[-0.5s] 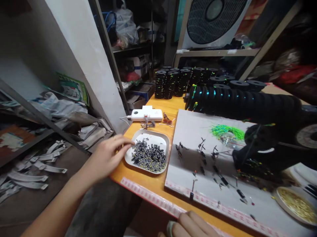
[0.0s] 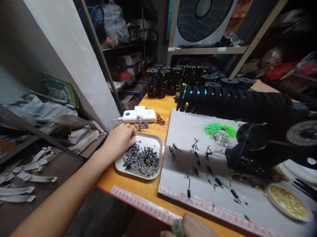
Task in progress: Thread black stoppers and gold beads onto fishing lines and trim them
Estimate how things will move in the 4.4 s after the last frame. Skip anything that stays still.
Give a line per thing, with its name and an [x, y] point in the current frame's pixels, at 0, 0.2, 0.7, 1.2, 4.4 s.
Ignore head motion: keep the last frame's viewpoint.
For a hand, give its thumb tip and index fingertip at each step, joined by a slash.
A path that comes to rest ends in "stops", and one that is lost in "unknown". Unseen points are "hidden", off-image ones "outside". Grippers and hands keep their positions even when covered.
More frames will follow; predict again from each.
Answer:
small black stopper piece: hidden [138, 149] outside outside outside
left hand: [135, 135]/[134, 137] [137, 145]/[138, 148] outside outside outside

